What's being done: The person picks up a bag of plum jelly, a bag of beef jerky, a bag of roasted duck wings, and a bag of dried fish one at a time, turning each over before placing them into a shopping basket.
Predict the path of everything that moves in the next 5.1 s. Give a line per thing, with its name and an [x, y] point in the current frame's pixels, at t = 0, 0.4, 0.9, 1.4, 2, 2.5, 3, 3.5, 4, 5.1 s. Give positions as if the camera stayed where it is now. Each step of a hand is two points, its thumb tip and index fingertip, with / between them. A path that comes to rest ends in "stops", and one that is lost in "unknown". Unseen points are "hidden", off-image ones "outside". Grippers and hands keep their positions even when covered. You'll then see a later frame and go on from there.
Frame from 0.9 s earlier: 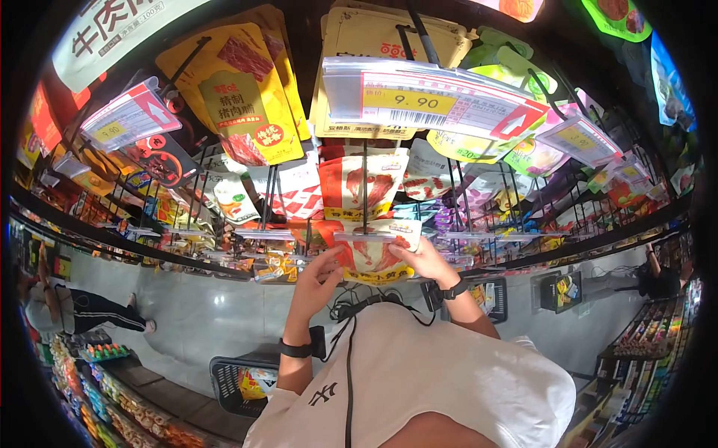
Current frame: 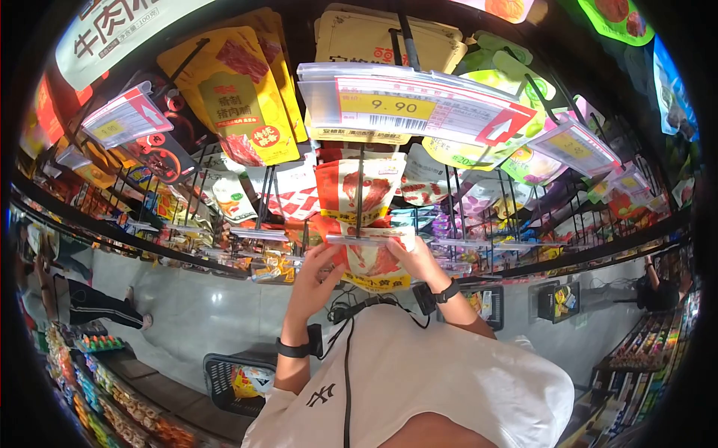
red, white and yellow bag of dried fish: [368, 254] [365, 247] [360, 196] stops
left hand: [341, 270]/[336, 246] [354, 262]/[349, 233] [333, 278]/[334, 256] [343, 307]/[347, 292] [468, 386]/[479, 376] [506, 403]/[515, 391] [541, 371]/[550, 360] [556, 357]/[561, 347] [565, 372]/[568, 362] [567, 371]/[569, 363]
right hand: [387, 242]/[386, 247] [386, 237]/[381, 238] [384, 192]/[380, 195] [415, 288]/[418, 276] unknown

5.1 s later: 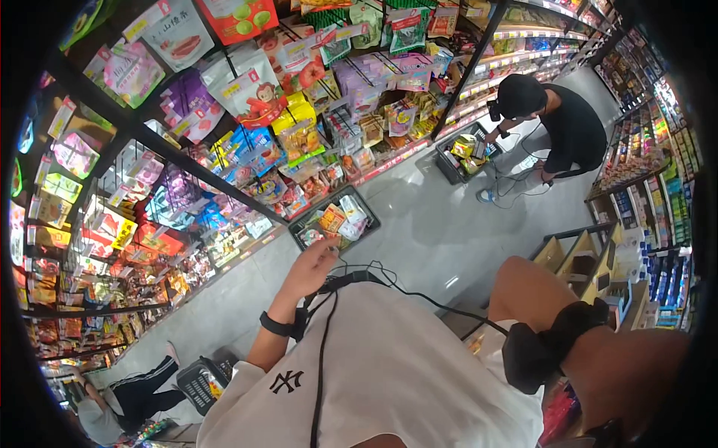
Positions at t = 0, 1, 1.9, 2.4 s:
left hand: [333, 256]/[337, 241] [337, 266]/[344, 254] [332, 271]/[341, 259] [329, 270]/[335, 257]

